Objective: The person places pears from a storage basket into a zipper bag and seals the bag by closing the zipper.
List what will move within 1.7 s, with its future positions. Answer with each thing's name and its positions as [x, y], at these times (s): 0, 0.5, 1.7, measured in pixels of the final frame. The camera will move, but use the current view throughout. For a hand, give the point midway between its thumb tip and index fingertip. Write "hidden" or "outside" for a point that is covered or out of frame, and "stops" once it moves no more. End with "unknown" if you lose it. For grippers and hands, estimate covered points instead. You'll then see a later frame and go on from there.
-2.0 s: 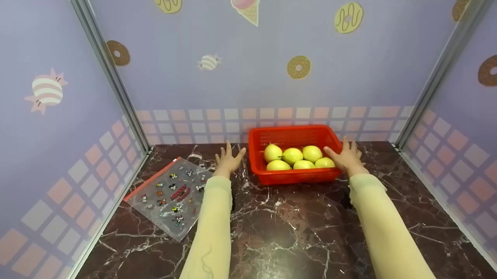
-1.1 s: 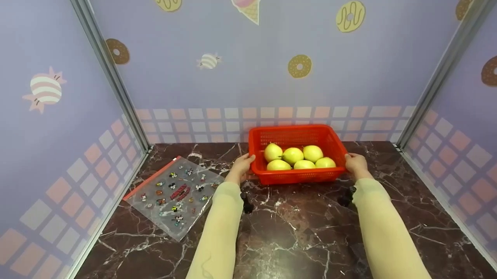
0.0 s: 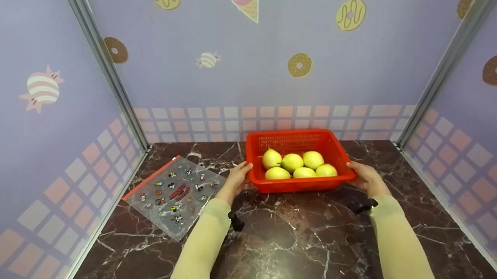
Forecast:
red plastic basket: [299, 160] [300, 169] [302, 185]
yellow pear: [277, 174] [277, 183] [276, 202]
yellow pear: [292, 162] [293, 170] [294, 186]
left hand: [250, 159] [248, 167] [246, 184]
right hand: [340, 159] [345, 169] [351, 188]

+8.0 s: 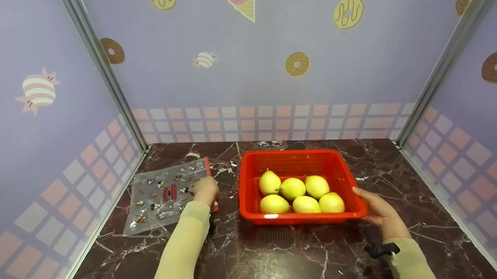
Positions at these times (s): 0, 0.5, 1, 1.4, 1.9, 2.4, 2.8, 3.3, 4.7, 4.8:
clear printed zipper bag with red zip: [169, 196] [169, 196] [173, 195] [187, 191] [200, 187] [215, 183] [214, 184] [234, 167] [231, 182] [231, 182]
left hand: [208, 183] [206, 182] [206, 180] [212, 171] [225, 168] [239, 165] [238, 167] [228, 164] [223, 157] [223, 158]

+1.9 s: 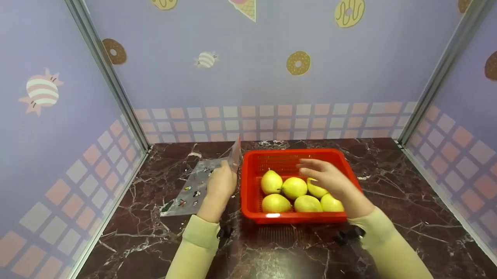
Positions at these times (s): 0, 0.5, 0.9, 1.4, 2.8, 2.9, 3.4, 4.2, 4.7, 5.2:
clear printed zipper bag with red zip: [202, 186] [217, 182] [215, 183] [235, 166] [233, 181] stops
left hand: [226, 167] [240, 165] [240, 166] [230, 163] [224, 157] stops
right hand: [296, 162] [242, 165] [242, 170] [246, 168] [255, 171] [255, 172] [254, 171] [260, 186] [259, 201] [260, 203]

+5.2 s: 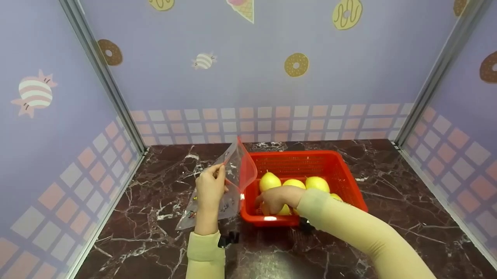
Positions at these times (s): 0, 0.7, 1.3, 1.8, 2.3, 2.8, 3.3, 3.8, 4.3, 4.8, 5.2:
clear printed zipper bag with red zip: [228, 184] [229, 184] [228, 184] [228, 184] [228, 184] [228, 185] [228, 193] [227, 197] [226, 196] stops
yellow pear: [278, 208] [276, 208] [272, 198] [272, 187] [269, 172] [254, 163] [240, 170] [237, 174] [226, 190] stops
right hand: [259, 205] [264, 203] [260, 195] [259, 180] [259, 162] [246, 151] [231, 159] [228, 165] [231, 165] [235, 163] [241, 161]

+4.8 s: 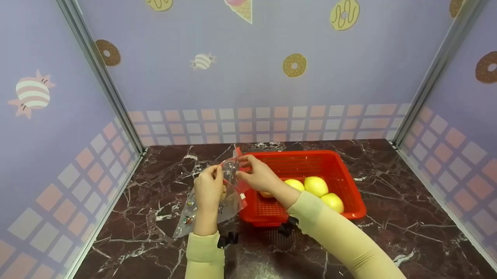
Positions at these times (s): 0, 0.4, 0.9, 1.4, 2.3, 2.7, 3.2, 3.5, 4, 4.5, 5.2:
right hand: [234, 163] [240, 162] [246, 161] [256, 164] [278, 188] [279, 186] [281, 185] [280, 185] [276, 184] stops

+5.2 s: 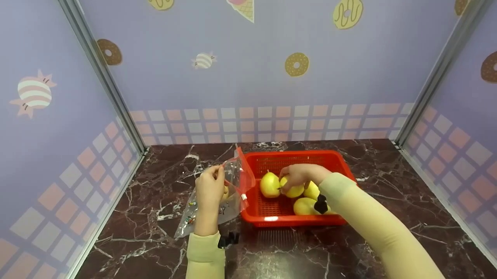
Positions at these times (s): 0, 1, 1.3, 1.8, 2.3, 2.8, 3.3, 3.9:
yellow pear: [292, 186] [280, 174] [274, 169] [262, 163] [247, 169] [238, 176] [233, 177] [222, 205]
right hand: [278, 183] [267, 170] [263, 163] [253, 156] [238, 164] [230, 172] stops

